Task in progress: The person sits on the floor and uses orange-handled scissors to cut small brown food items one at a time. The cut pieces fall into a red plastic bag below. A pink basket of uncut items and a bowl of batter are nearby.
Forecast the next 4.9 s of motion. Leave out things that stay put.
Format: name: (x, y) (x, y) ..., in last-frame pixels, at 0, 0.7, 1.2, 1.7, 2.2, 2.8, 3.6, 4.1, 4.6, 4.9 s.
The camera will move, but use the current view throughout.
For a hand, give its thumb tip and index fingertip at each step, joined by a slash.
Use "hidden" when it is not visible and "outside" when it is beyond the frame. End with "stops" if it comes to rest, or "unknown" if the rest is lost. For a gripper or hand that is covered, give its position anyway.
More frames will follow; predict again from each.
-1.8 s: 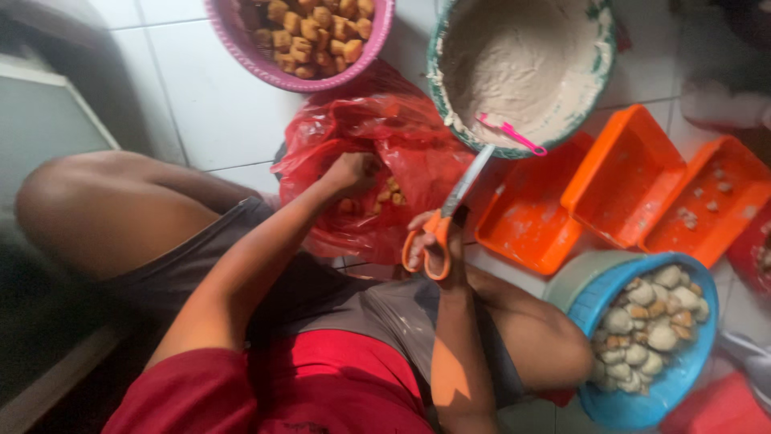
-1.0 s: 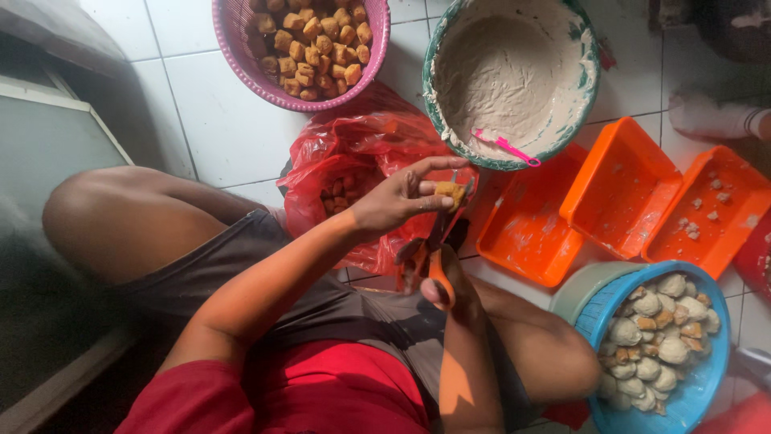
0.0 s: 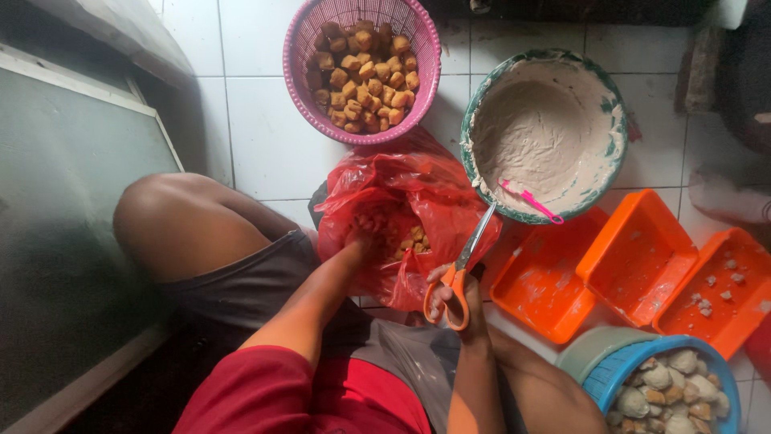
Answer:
orange-handled scissors: (461, 264) (457, 269) (468, 267) (491, 272) (474, 285) (465, 274) (490, 261) (496, 264) (454, 282) (458, 275)
brown fried tofu piece: hidden hidden hidden (481, 196) (492, 196) (490, 235) hidden hidden hidden hidden
brown fried tofu piece: hidden hidden hidden hidden hidden hidden hidden (470, 225) (467, 197) (472, 227)
left hand: (383, 246)/(378, 247) (372, 255)/(371, 247) (415, 244)/(417, 230) (483, 202)/(500, 186) (487, 198)/(503, 189) (485, 243)/(495, 235) (475, 220)/(487, 216) (470, 223)/(475, 225) (462, 201)/(464, 206) (468, 238)/(467, 234)
right hand: (440, 289)/(433, 279) (442, 293)/(430, 284) (455, 292)/(440, 281) (478, 304)/(458, 283) (481, 339)/(435, 301) (444, 300)/(439, 287) (459, 270)/(459, 268) (459, 276)/(463, 264) (464, 333)/(418, 294) (446, 322)/(435, 297)

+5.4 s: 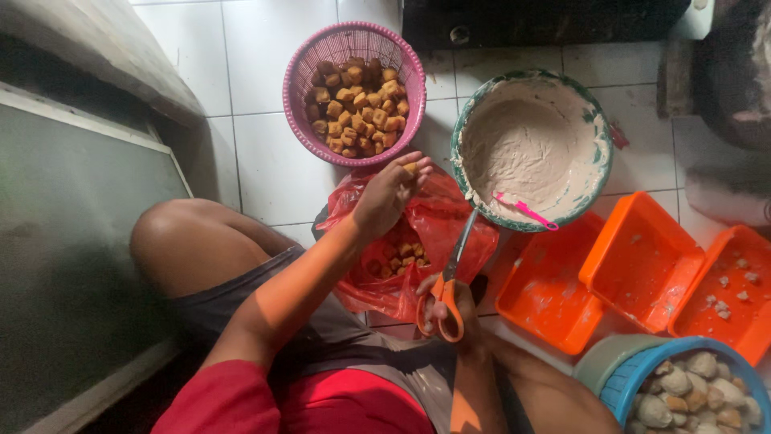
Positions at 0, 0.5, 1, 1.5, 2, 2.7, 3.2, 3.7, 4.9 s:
orange-handled scissors: (449, 272) (438, 282) (439, 278) (438, 278) (488, 275) (498, 280) (493, 280) (480, 276) (461, 282)
brown fried tofu piece: (411, 171) (454, 201) (453, 228) (446, 235) hidden hidden hidden hidden hidden
brown fried tofu piece: hidden hidden hidden hidden hidden hidden hidden (456, 211) (477, 224)
left hand: (411, 168)/(421, 153) (447, 200)/(462, 194) (451, 235)/(460, 218) (442, 239)/(448, 231) (408, 178)/(390, 146) (407, 268)/(416, 256) (394, 256)/(391, 252) (452, 205)/(459, 214) (469, 218)/(475, 226)
right hand: (441, 310)/(421, 291) (453, 329)/(408, 300) (422, 316)/(412, 301) (440, 320)/(408, 295) (465, 301)/(454, 281) (481, 309)/(467, 286) (467, 296)/(462, 280) (460, 309)/(447, 273) (461, 327)/(437, 304)

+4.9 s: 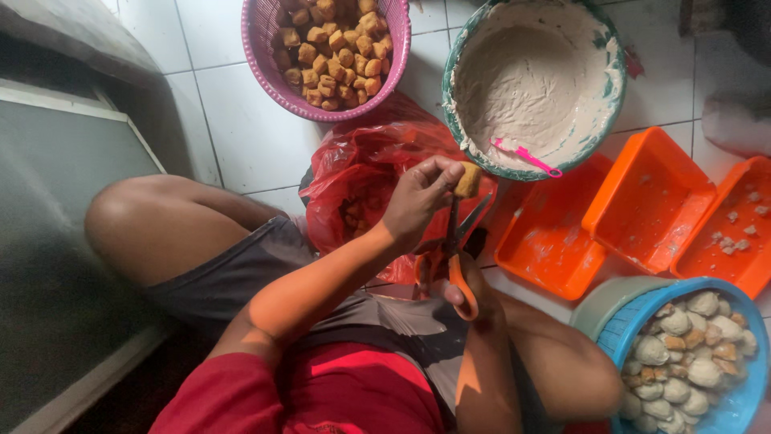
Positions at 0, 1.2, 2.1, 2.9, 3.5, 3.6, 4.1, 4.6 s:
orange-handled scissors: (452, 245) (456, 226) (459, 222) (456, 251) (444, 233) (444, 233) (439, 222) (485, 223)
brown fried tofu piece: (466, 180) (380, 123) hidden hidden hidden hidden hidden hidden
brown fried tofu piece: hidden hidden hidden (470, 198) (459, 193) (457, 194) (442, 183) hidden
left hand: (457, 174)/(465, 182) (390, 125)/(383, 114) (391, 209)/(393, 202) (464, 205)/(478, 151) (455, 201)/(463, 170) (456, 203)/(461, 176) (429, 179)/(443, 168) (371, 70)/(364, 59)
right hand: (454, 292)/(427, 268) (444, 241)/(432, 235) (453, 241)/(433, 236) (470, 303)/(421, 268) (427, 258)/(417, 244) (432, 250)/(418, 243) (427, 251)/(416, 242) (465, 248)/(449, 235)

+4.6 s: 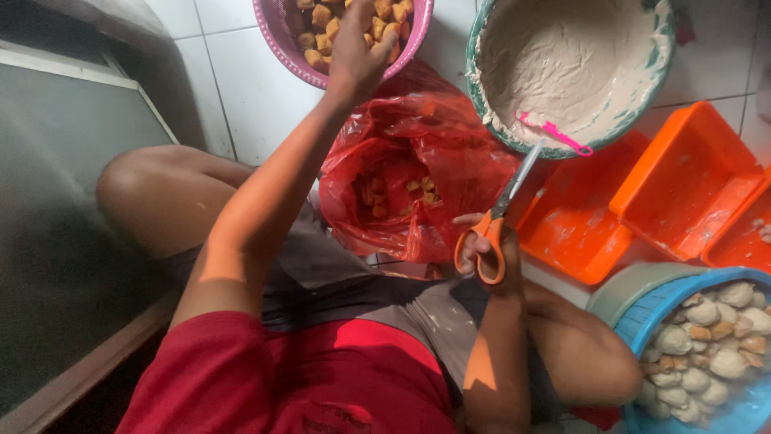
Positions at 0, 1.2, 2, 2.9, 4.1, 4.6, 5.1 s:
orange-handled scissors: (498, 211) (495, 208) (480, 230) (475, 217) (474, 203) (483, 206) (474, 219)
brown fried tofu piece: hidden (406, 167) (506, 164) (494, 177) hidden hidden hidden
left hand: (384, 44)/(377, 32) (411, 176)/(411, 169) (499, 161)/(508, 154) (488, 189)/(495, 173) (401, 180)/(395, 182) (397, 198)/(393, 195) (453, 137)/(452, 148)
right hand: (475, 236)/(460, 222) (477, 236)/(457, 226) (499, 280)/(437, 241) (463, 240)/(448, 231) (458, 223)/(443, 215) (462, 229)/(450, 219) (481, 266)/(439, 236)

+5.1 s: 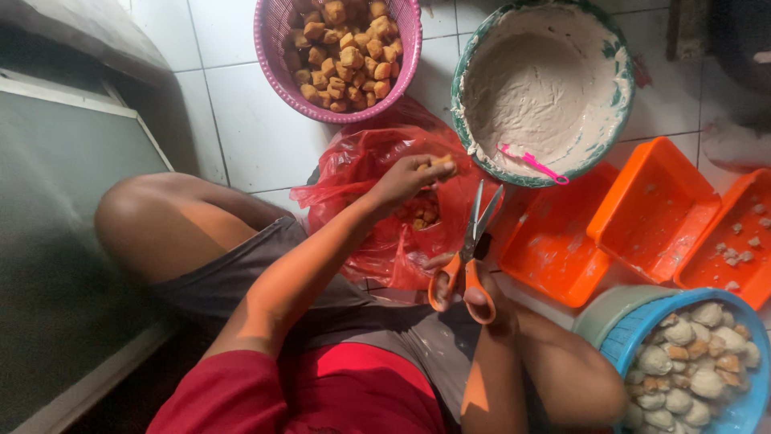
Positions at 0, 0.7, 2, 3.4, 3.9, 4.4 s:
orange-handled scissors: (467, 251) (471, 259) (472, 222) (468, 258) (473, 259) (472, 243)
brown fried tofu piece: (445, 165) (486, 213) hidden hidden hidden hidden
brown fried tofu piece: hidden (458, 208) hidden (488, 167) (490, 210) (488, 198)
left hand: (446, 172)/(445, 181) (486, 223)/(484, 222) (420, 139)/(432, 134) (482, 166)/(493, 165) (490, 218)/(491, 213) (477, 194)/(493, 186)
right hand: (474, 296)/(434, 266) (459, 295)/(435, 270) (447, 241)/(438, 234) (479, 309)/(428, 278) (469, 299)/(438, 267) (456, 274)/(435, 259)

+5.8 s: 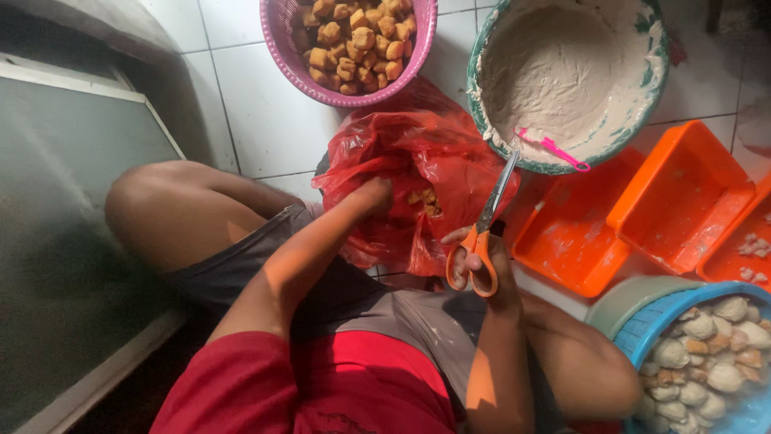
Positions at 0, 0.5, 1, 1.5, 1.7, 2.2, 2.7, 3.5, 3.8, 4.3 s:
orange-handled scissors: (483, 224) (475, 243) (486, 241) (475, 216) (476, 218) (482, 213) (496, 218) (486, 219) (471, 241) (478, 233)
brown fried tofu piece: hidden (496, 142) (503, 199) (491, 181) (492, 176) hidden hidden hidden hidden hidden
brown fried tofu piece: hidden hidden hidden hidden hidden hidden hidden (456, 148) (485, 141) (491, 187)
left hand: (401, 208)/(394, 201) (484, 142)/(495, 133) (492, 195)/(492, 190) (491, 196)/(491, 178) (477, 167)/(493, 169) (370, 39)/(353, 26) (394, 189)/(393, 181) (456, 153)/(466, 155) (477, 141)/(492, 130) (488, 193)/(495, 187)
right hand: (475, 262)/(447, 240) (491, 298)/(428, 251) (482, 286)/(442, 254) (464, 233)/(449, 231) (457, 245)/(447, 233) (471, 233)/(455, 232) (474, 243)/(465, 239) (480, 260)/(453, 237) (491, 292)/(431, 252) (459, 277)/(444, 253)

